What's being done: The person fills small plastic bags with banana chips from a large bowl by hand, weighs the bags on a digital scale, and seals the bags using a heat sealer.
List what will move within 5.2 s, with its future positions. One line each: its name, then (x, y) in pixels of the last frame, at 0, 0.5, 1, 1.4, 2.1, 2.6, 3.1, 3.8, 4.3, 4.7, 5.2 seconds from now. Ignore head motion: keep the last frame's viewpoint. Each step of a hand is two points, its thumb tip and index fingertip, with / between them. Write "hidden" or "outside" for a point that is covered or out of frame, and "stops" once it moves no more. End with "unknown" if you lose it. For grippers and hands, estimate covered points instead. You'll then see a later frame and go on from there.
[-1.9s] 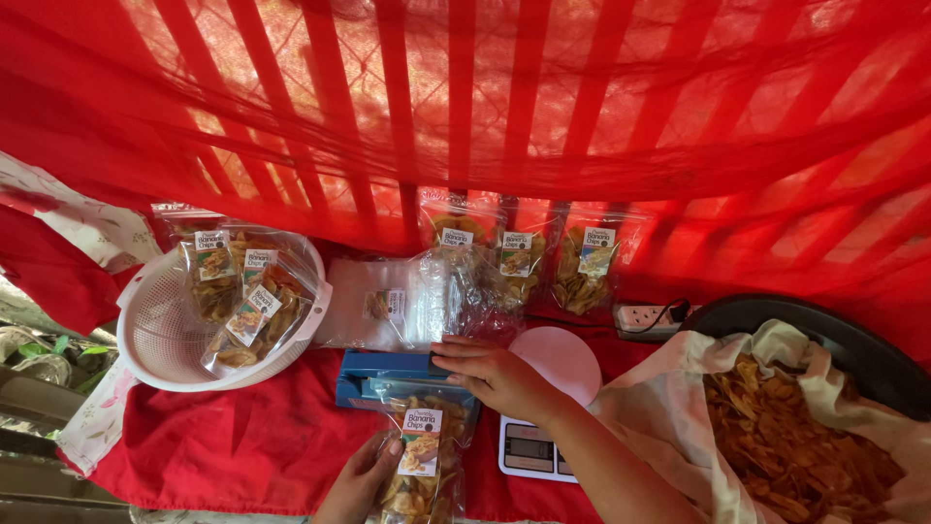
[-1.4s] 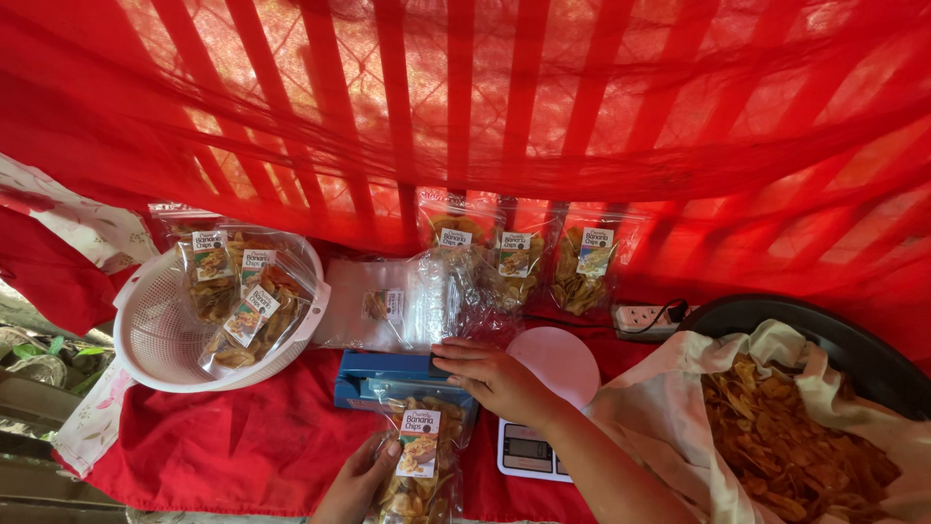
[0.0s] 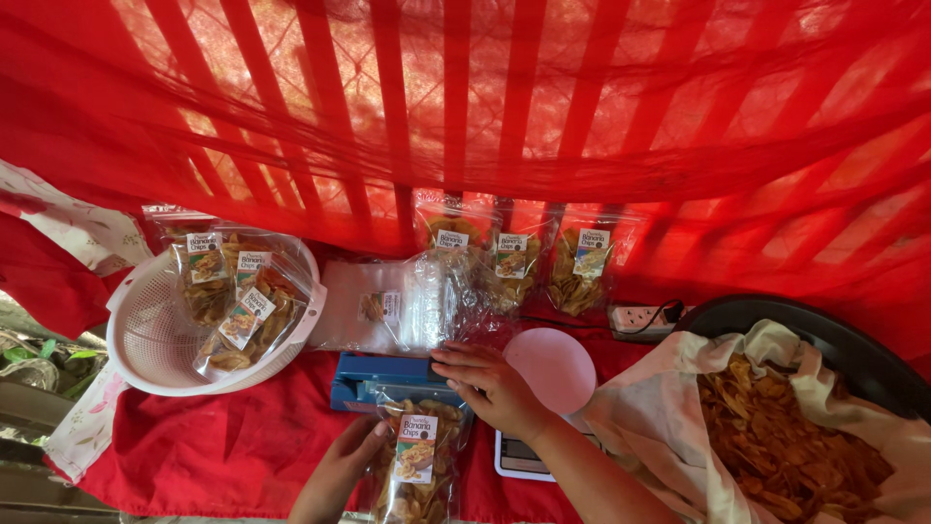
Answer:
filled bag of banana chips: (416, 461) (417, 463) (416, 463) (417, 463) (417, 463) (418, 458) (463, 461) (491, 476) (459, 463) stops
left hand: (380, 429)/(393, 421) (378, 423)/(396, 416) (374, 421)/(393, 415) (373, 421)/(392, 420) (398, 437)/(403, 415) (402, 433)/(408, 416) (457, 466)/(460, 424) (479, 452)/(512, 447) (440, 441)/(447, 424) (450, 424)/(461, 413) (453, 425)/(460, 411)
right hand: (451, 385)/(432, 368) (458, 383)/(434, 368) (468, 385)/(434, 370) (469, 387)/(434, 372) (466, 386)/(432, 371) (439, 379)/(417, 359) (468, 403)/(465, 383) (515, 431)/(513, 428) (481, 392)/(480, 382) (450, 371)/(432, 350) (456, 384)/(438, 360)

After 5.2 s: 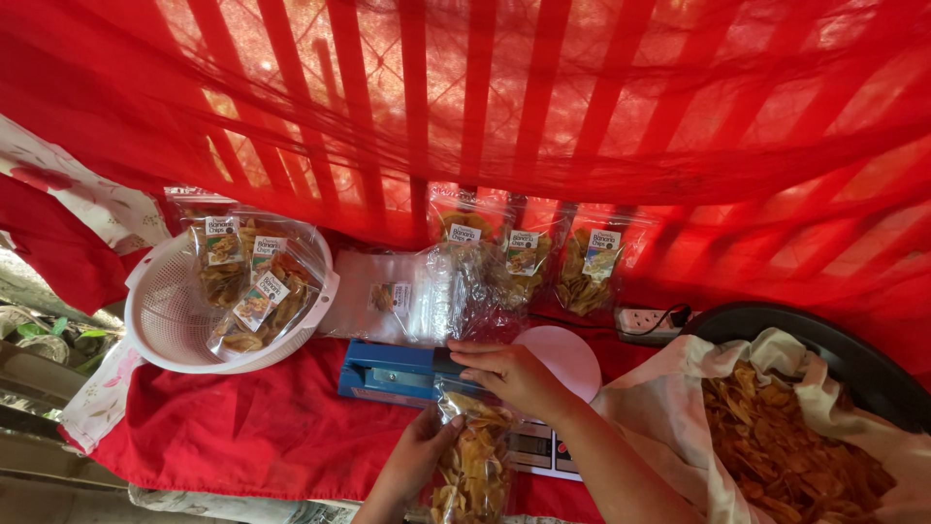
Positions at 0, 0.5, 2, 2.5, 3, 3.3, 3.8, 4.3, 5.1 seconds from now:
filled bag of banana chips: (470, 454) (471, 453) (472, 454) (473, 456) (474, 453) (475, 454) (472, 454) (497, 454) (513, 453)
left hand: (459, 420)/(466, 407) (459, 420)/(467, 406) (459, 419)/(465, 403) (459, 421)/(468, 409) (460, 421)/(467, 407) (462, 417)/(469, 408) (461, 423)/(468, 412) (480, 446)/(490, 420) (499, 443)/(510, 420)
right hand: (466, 379)/(449, 354) (467, 378)/(451, 354) (470, 380)/(455, 358) (469, 380)/(455, 358) (470, 380)/(456, 360) (472, 377)/(458, 356) (465, 379)/(450, 358) (481, 385)/(482, 374) (519, 392)/(521, 394)

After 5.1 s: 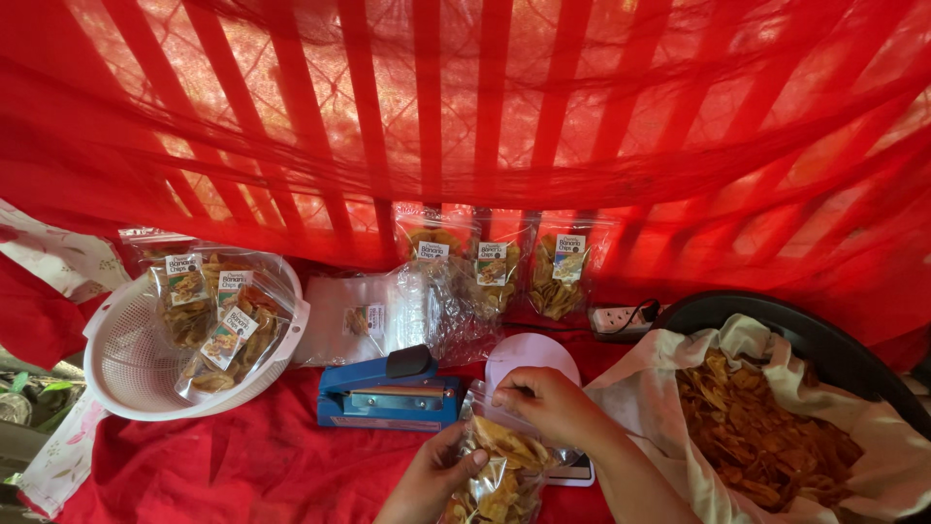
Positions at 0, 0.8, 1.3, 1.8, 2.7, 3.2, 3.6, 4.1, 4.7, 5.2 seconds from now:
filled bag of banana chips: (499, 461) (473, 463) (490, 440) (489, 438) (500, 432) (533, 408) (575, 279) (375, 217) (370, 208) (374, 242)
left hand: (484, 454)/(493, 429) (491, 453)/(531, 437) (464, 459)/(472, 417) (464, 456)/(472, 417) (475, 447)/(484, 414) (511, 437)/(504, 386) (415, 277)/(411, 237) (328, 281)/(347, 268) (375, 319)/(385, 291) (384, 315)/(383, 277)
right hand: (500, 400)/(502, 402) (506, 402)/(505, 401) (529, 357)/(519, 359) (535, 351)/(522, 345) (555, 348)/(547, 331) (566, 350)/(556, 342) (639, 261)/(639, 248) (409, 186)/(404, 173) (401, 164)/(397, 154) (402, 241)/(399, 237)

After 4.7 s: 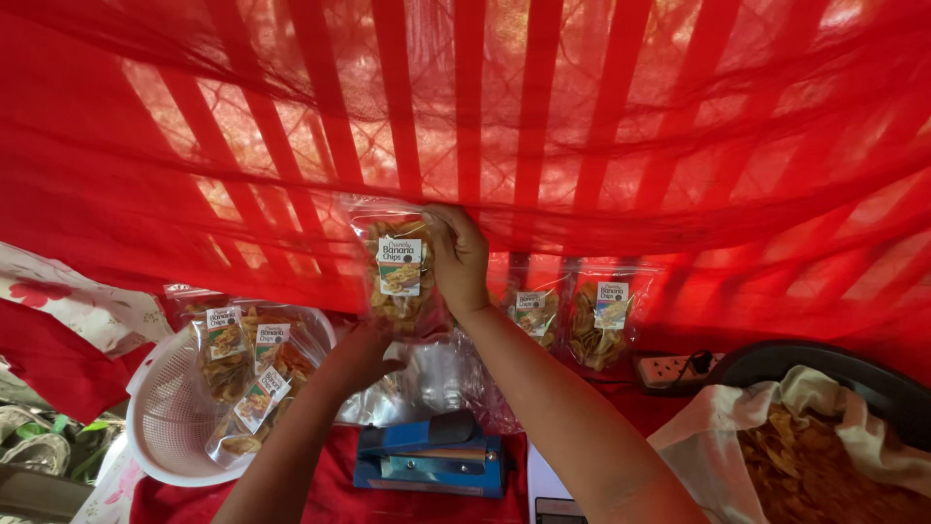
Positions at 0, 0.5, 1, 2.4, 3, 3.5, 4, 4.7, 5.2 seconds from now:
filled bag of banana chips: (399, 266) (403, 295) stops
empty clear labeled bag: hidden hidden hidden hidden (440, 360) (458, 364) (585, 423) (552, 392) (530, 418)
stack of empty plastic bags: (417, 381) (416, 376) (422, 369) (433, 366) (418, 363) (440, 367) stops
left hand: (404, 368)/(414, 339) (413, 364)/(411, 324) (417, 353)/(418, 309) (441, 333)/(439, 301) (423, 330)/(422, 302) (420, 350)/(415, 315) (593, 482)/(578, 434) (567, 434)/(568, 438) (578, 465)/(561, 472)
right hand: (428, 218)/(425, 209) (430, 289)/(427, 285) (436, 280)/(429, 273) (509, 360)/(499, 342) (435, 357)/(454, 359) (507, 353)/(508, 334) (647, 427)/(630, 391) (570, 486)/(565, 410) (577, 480)/(565, 458)

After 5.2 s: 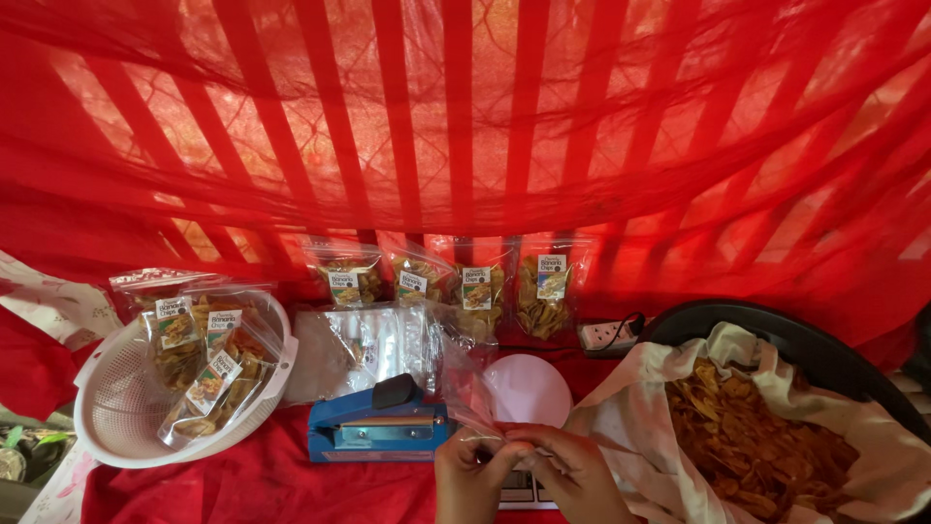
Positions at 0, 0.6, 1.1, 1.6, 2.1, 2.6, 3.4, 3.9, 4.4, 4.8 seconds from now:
empty clear labeled bag: (477, 400) (478, 407) (476, 395) (498, 392) (489, 366) (516, 365) (510, 381) (528, 389) (546, 385) (559, 395)
left hand: (522, 441)/(507, 449) (539, 455)/(525, 452) (526, 430)/(529, 431) (526, 405)/(522, 408) (494, 367)/(492, 378) (528, 410)/(512, 377) (521, 419)/(507, 430) (531, 434)/(519, 429) (508, 433)/(524, 402) (484, 401)/(489, 382)
right hand: (522, 456)/(512, 436) (545, 449)/(527, 436) (537, 429)/(524, 414) (545, 380)/(540, 366) (511, 417)/(510, 394) (569, 386)/(579, 360) (542, 435)/(539, 407) (556, 424)/(548, 410) (563, 431)/(566, 414) (631, 423)/(661, 372)

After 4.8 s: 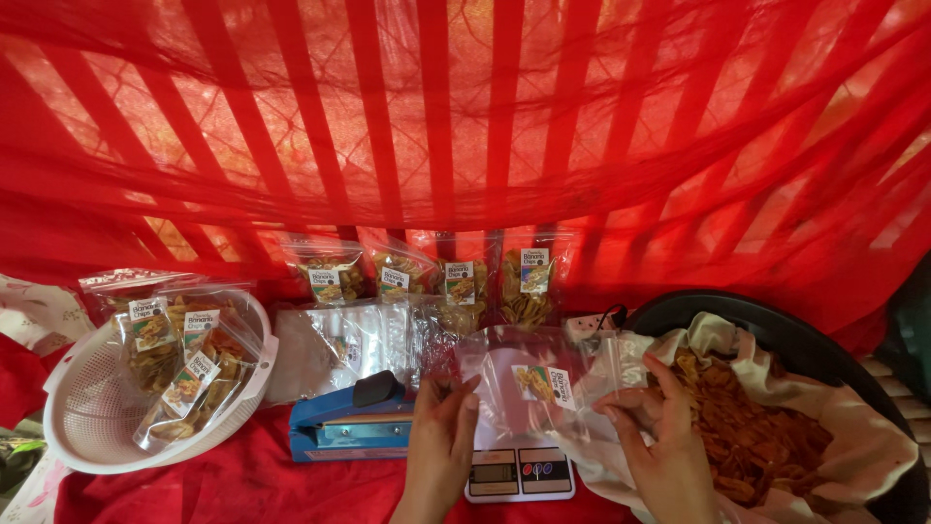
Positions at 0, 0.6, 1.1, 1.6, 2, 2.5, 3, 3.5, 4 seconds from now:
empty clear labeled bag: (545, 386) (541, 385) (545, 400) (546, 397) (504, 403) (503, 394) (493, 391) (495, 387) (486, 381)
left hand: (471, 393)/(475, 375) (464, 379)/(471, 379) (468, 374)/(480, 374) (465, 361)/(476, 379) (582, 459)/(580, 373) (593, 466)/(595, 373) (566, 434)/(544, 348) (565, 432)/(531, 343) (555, 424)/(522, 335)
right hand: (616, 412)/(645, 360) (612, 399)/(606, 393) (629, 427)/(618, 412) (629, 381)/(603, 365) (588, 388)/(572, 373) (584, 414)/(567, 375) (693, 357)/(676, 349) (681, 422)/(689, 399) (669, 436)/(669, 383)

